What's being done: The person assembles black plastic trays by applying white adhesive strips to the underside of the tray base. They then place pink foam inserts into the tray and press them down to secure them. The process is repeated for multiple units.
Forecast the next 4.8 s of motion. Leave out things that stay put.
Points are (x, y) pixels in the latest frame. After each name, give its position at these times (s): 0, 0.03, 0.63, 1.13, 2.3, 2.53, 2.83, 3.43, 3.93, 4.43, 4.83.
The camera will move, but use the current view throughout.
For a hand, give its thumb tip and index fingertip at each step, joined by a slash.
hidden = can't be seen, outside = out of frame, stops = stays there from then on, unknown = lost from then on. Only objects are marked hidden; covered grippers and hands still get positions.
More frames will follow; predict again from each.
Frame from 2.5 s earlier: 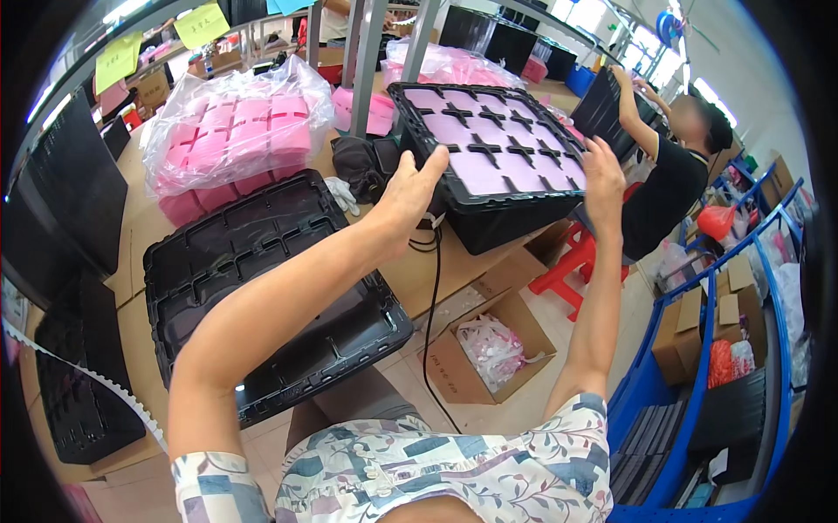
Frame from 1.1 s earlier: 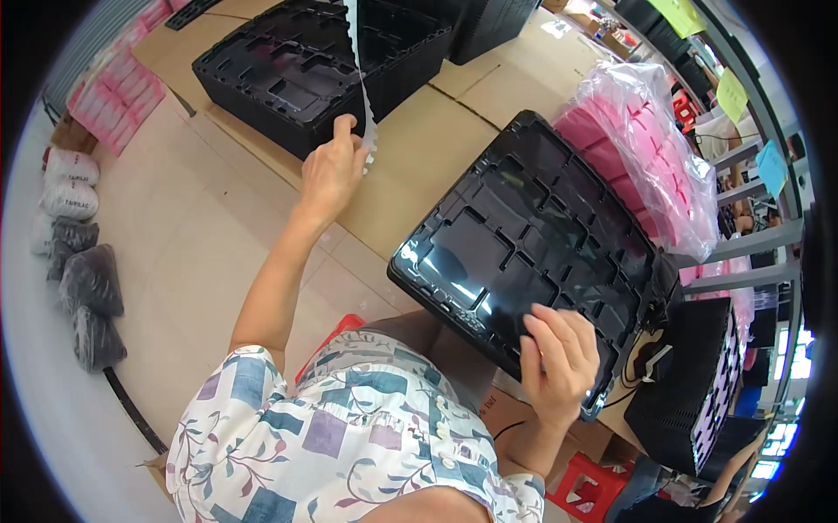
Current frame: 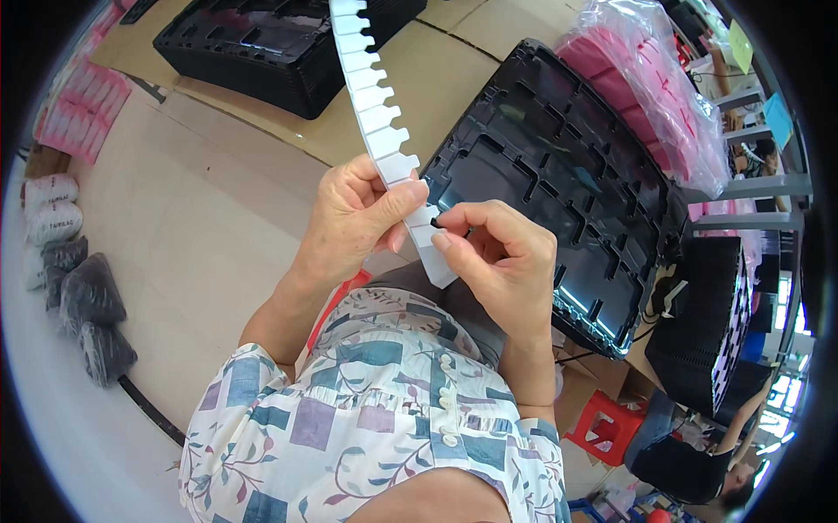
long white strip of adhesive tabs: (369, 98) (369, 99) (343, 130) (396, 117) (379, 110) (380, 116) (382, 120) (383, 120) (419, 120) (436, 85) (470, 89)
small white adhesive tab: (423, 235) (423, 236) (435, 259) (472, 203) (469, 201) (469, 201) (504, 172) hidden hidden hidden hidden
small white adhesive tab: hidden hidden hidden hidden hidden hidden hidden hidden (444, 239) (470, 218) (480, 222)
left hand: (416, 191)/(419, 182) (417, 191)/(420, 181) (433, 235)/(431, 236) (432, 244)/(424, 250) (430, 247)/(428, 247) (429, 245)/(426, 247) (431, 244)/(427, 246) (430, 238)/(429, 194) (441, 223)/(443, 217) (447, 220)/(466, 207) (474, 228)/(470, 184)
right hand: (449, 238)/(453, 225) (450, 236)/(455, 224) (451, 274)/(449, 264) (488, 196)/(493, 193) (473, 214)/(484, 210) (481, 191)/(494, 190) (518, 165)/(519, 171) (482, 216)/(474, 208) (467, 236)/(471, 231) (491, 237)/(502, 235) (502, 236)/(506, 239)

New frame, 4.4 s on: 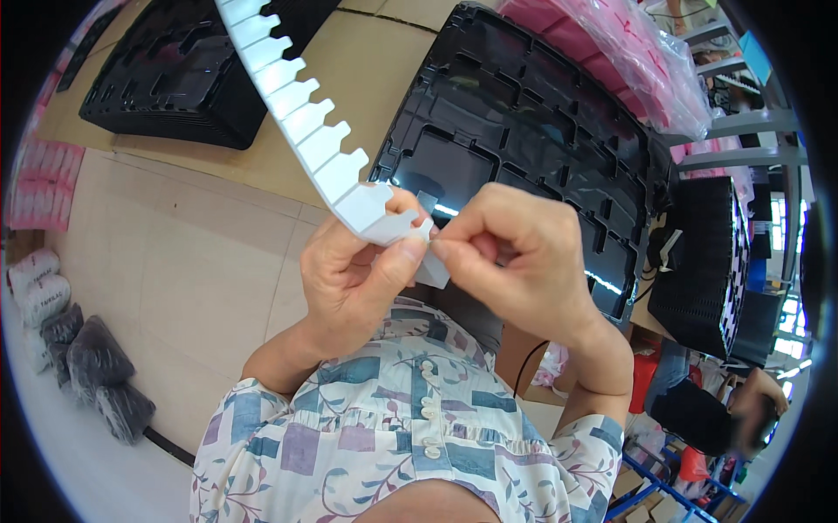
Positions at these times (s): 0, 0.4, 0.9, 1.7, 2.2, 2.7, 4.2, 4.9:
long white strip of adhesive tabs: (305, 124) (362, 106) (275, 75) (268, 72) (277, 74) (284, 76) (277, 78) (296, 46)
small white adhesive tab: (424, 233) (436, 235) (526, 69) (482, 44) (476, 44) (483, 48) (512, 28) (494, 140)
left hand: (398, 241)/(417, 221) (436, 234)/(417, 192) (425, 233)/(416, 182) (416, 243)/(416, 197) (418, 243)/(420, 200) (425, 239)/(425, 197) (424, 244)/(425, 202) (464, 169)/(397, 67)
right hand: (453, 249)/(464, 245) (465, 246)/(469, 250) (542, 65)/(543, 66) (488, 37)/(499, 39) (483, 40)/(491, 35) (492, 30)/(501, 27) (515, 24)/(513, 32) (445, 150)/(442, 132)

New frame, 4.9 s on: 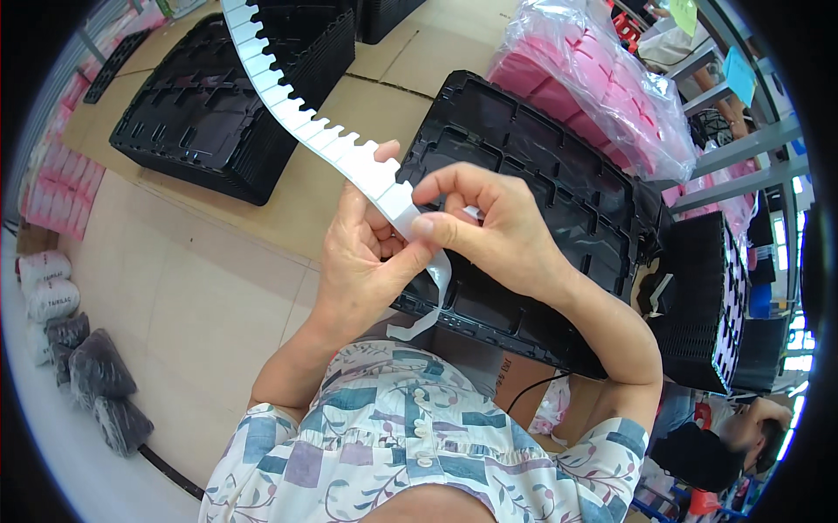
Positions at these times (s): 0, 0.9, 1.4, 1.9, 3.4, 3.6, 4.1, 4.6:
long white strip of adhesive tabs: (304, 128) (266, 147) (289, 140) (274, 142) (405, 36) (349, 25) (385, 44) (386, 39)
small white adhesive tab: hidden (416, 211) (493, 109) (475, 107) (444, 292) stops
left hand: (442, 239)/(389, 147) (396, 193)/(399, 193) (412, 264)/(408, 262) (406, 274)/(404, 265) (443, 95)/(458, 70) (451, 116)/(460, 109) (451, 131)/(462, 122) (454, 129)/(463, 114)
right hand: (426, 223)/(426, 205) (435, 224)/(446, 226) (505, 106)/(509, 109) (484, 105)/(496, 105) (483, 113)/(487, 131) (492, 100)/(509, 111) (477, 98)/(485, 82) (472, 100)/(486, 81)

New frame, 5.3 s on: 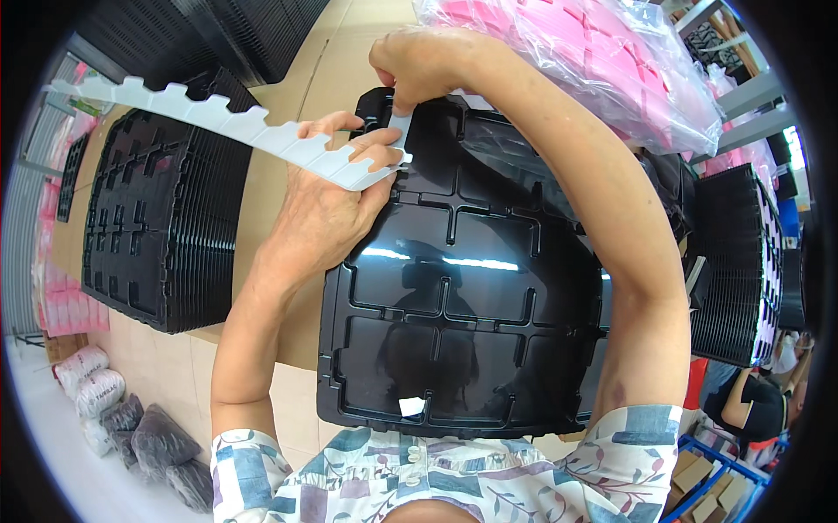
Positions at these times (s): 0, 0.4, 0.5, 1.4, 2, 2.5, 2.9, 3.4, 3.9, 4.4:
long white strip of adhesive tabs: (249, 127) (241, 115) (215, 159) (234, 155) (155, 189) (127, 366) (280, 271) (413, 311) (369, 298) (348, 306)
small white adhesive tab: hidden hidden hidden hidden hidden hidden hidden hidden (503, 379) (568, 370)
left hand: (384, 175)/(397, 159) (383, 171)/(390, 153) (375, 161)/(384, 149) (285, 122)/(305, 107) (159, 217)/(171, 163) (196, 425)/(194, 399) (405, 383)/(411, 377) (484, 388)/(492, 370) (485, 382)/(490, 370) (490, 372)/(486, 369)
right hand: (402, 109)/(399, 80) (395, 107)/(384, 92) (395, 102)/(397, 100) (384, 71)/(389, 82) (484, 325)/(481, 312) (446, 350)/(457, 333) (653, 338)/(646, 329) (677, 384)/(678, 369) (508, 387)/(521, 378) (582, 370)/(593, 362)

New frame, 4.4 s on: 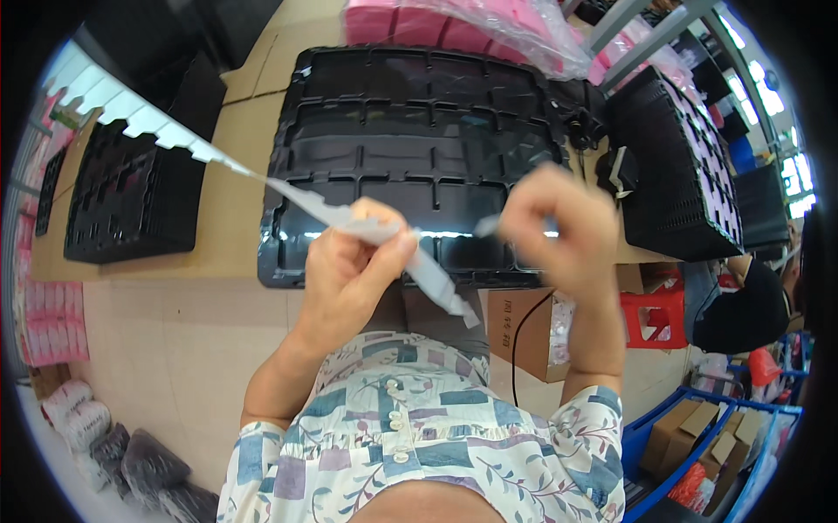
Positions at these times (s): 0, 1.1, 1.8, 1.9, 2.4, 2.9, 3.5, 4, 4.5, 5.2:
long white strip of adhesive tabs: (268, 182) (250, 215) (237, 222) (235, 232) (227, 235) (265, 215) (302, 170) (315, 165) (375, 162) (311, 228)
small white adhesive tab: (486, 226) (509, 101) (511, 101) (511, 104) (513, 102) (565, 93) hidden hidden hidden hidden
small white adhesive tab: hidden hidden hidden hidden hidden hidden (429, 243) (433, 274) (464, 268) (566, 237)
left hand: (406, 241)/(402, 239) (403, 288)/(397, 286) (405, 292)/(397, 293) (408, 299)/(400, 301) (410, 299)/(402, 300) (402, 292)/(383, 285) (414, 249)/(412, 232) (420, 251)/(436, 266) (491, 303)/(465, 236) (449, 375)/(449, 297)
right hand: (500, 224)/(509, 213) (511, 99)/(518, 93) (519, 89)/(522, 88) (518, 90)/(523, 88) (517, 90)/(520, 92) (575, 90)/(571, 95) (476, 225)/(463, 233) (459, 286)/(457, 288) (485, 271)/(499, 265) (575, 231)/(575, 227)

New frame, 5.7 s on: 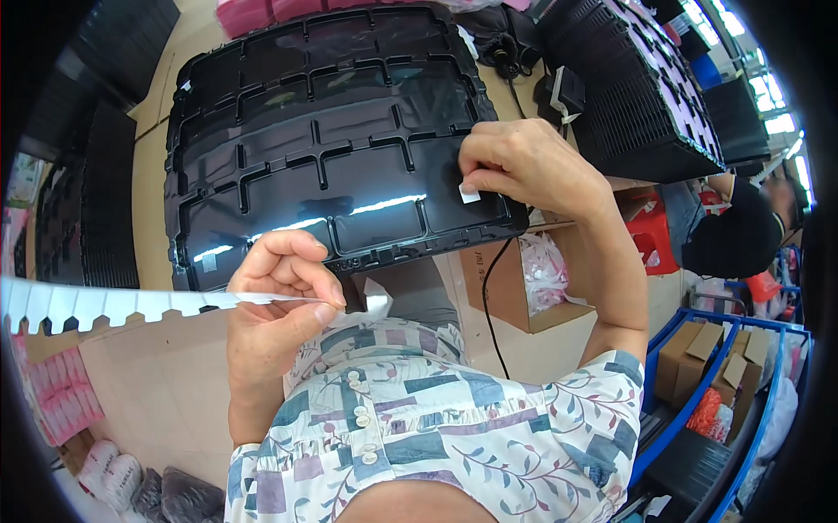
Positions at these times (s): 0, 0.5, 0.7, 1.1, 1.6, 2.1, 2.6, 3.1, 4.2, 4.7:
long white strip of adhesive tabs: (157, 305) (167, 231) (165, 241) (170, 223) (178, 210) hidden hidden hidden hidden hidden
small white adhesive tab: (469, 194) (463, 193) (465, 195) (467, 196) (582, 184) hidden hidden hidden hidden hidden
left hand: (328, 312)/(312, 244) (318, 262)/(300, 206) (322, 260)/(303, 208) (325, 263)/(310, 212) (297, 264)/(282, 220) (76, 368)/(41, 364) (114, 276)/(106, 279) outside outside outside
right hand: (469, 182)/(482, 170) (469, 178)/(480, 171) (474, 182)/(488, 177) (478, 184)/(490, 183) (586, 173)/(591, 178) (591, 252)/(589, 245) (546, 83)/(530, 77) outside unknown

